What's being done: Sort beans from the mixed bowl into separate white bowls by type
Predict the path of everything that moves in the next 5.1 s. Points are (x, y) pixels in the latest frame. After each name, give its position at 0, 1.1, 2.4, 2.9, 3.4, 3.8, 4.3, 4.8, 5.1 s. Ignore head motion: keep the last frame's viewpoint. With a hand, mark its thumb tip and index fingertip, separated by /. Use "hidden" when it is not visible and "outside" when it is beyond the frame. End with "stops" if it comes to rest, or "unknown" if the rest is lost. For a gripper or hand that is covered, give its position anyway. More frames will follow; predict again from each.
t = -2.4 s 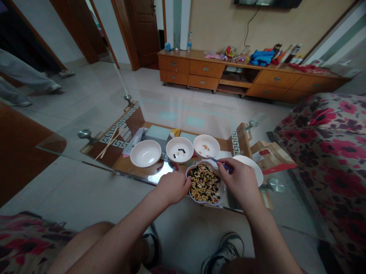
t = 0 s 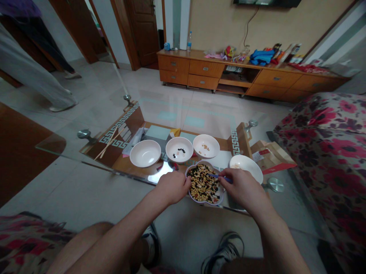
purple tweezers: (221, 178) (206, 161) (188, 154) (188, 154) (250, 163) (258, 171) (218, 154) (187, 153) (185, 153)
left hand: (191, 176)/(182, 186) (190, 176)/(182, 185) (191, 176)/(186, 183) (192, 176)/(185, 184) (191, 176)/(183, 184) (191, 176)/(183, 185) (191, 176)/(183, 185) (191, 177)/(185, 184) (192, 179)/(189, 180)
right hand: (221, 177)/(218, 179) (205, 161)/(202, 161) (191, 155)/(190, 156) (191, 154)/(189, 157) (248, 162)/(248, 163) (257, 169)/(258, 171) (218, 154)/(215, 154) (186, 154)/(185, 153) (184, 153)/(184, 154)

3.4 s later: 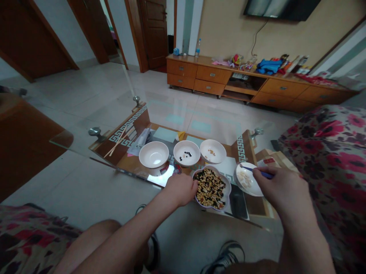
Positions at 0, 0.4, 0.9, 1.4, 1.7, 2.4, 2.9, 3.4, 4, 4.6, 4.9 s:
purple tweezers: (257, 171) (264, 180) (225, 161) (194, 157) (191, 157) (192, 156) (227, 159) (268, 182) (246, 179) (234, 186) (234, 187)
right hand: (254, 170)/(254, 171) (263, 178)/(264, 180) (226, 160)/(222, 159) (193, 158)/(191, 157) (191, 157)/(190, 158) (192, 156)/(191, 159) (228, 159)/(224, 157) (269, 182)/(267, 182) (246, 179)/(241, 179) (235, 186)/(231, 185) (235, 187)/(230, 186)

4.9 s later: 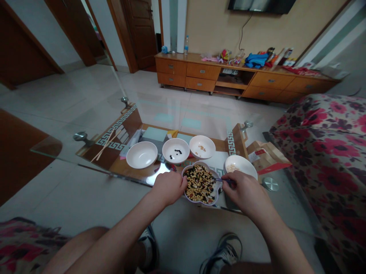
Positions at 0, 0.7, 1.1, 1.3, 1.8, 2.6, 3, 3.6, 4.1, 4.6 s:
purple tweezers: (224, 180) (219, 184) (218, 184) (218, 184) (219, 179) (218, 157) (222, 167) (214, 182) stops
right hand: (225, 180)/(221, 180) (220, 185)/(216, 184) (220, 185)/(215, 184) (219, 185)/(215, 184) (219, 179)/(214, 179) (217, 157)/(215, 155) (221, 166)/(217, 166) (214, 183)/(209, 185) stops

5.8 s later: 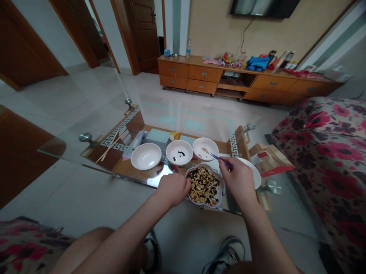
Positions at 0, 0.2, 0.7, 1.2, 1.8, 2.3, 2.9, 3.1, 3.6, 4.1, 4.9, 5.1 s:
purple tweezers: (221, 161) (225, 161) (231, 171) (222, 182) (216, 183) (216, 184) (216, 184) (216, 184) (216, 184) (222, 167) (225, 164) (225, 172)
right hand: (221, 160)/(218, 159) (225, 161)/(223, 160) (231, 169)/(227, 169) (221, 181)/(217, 182) (218, 184)/(213, 185) (218, 184)/(211, 186) (218, 184)/(211, 185) (217, 184)/(211, 185) (218, 184)/(211, 185) (222, 167)/(217, 167) (226, 163)/(221, 162) (224, 171)/(219, 172)

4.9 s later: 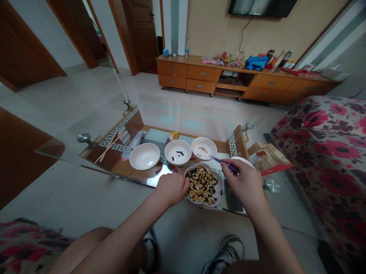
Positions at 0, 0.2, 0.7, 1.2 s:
purple tweezers: (224, 163) (223, 171) (216, 180) (218, 180)
right hand: (224, 163)/(220, 162) (222, 170)/(218, 171) (217, 180)/(211, 180) (218, 180)/(213, 180)

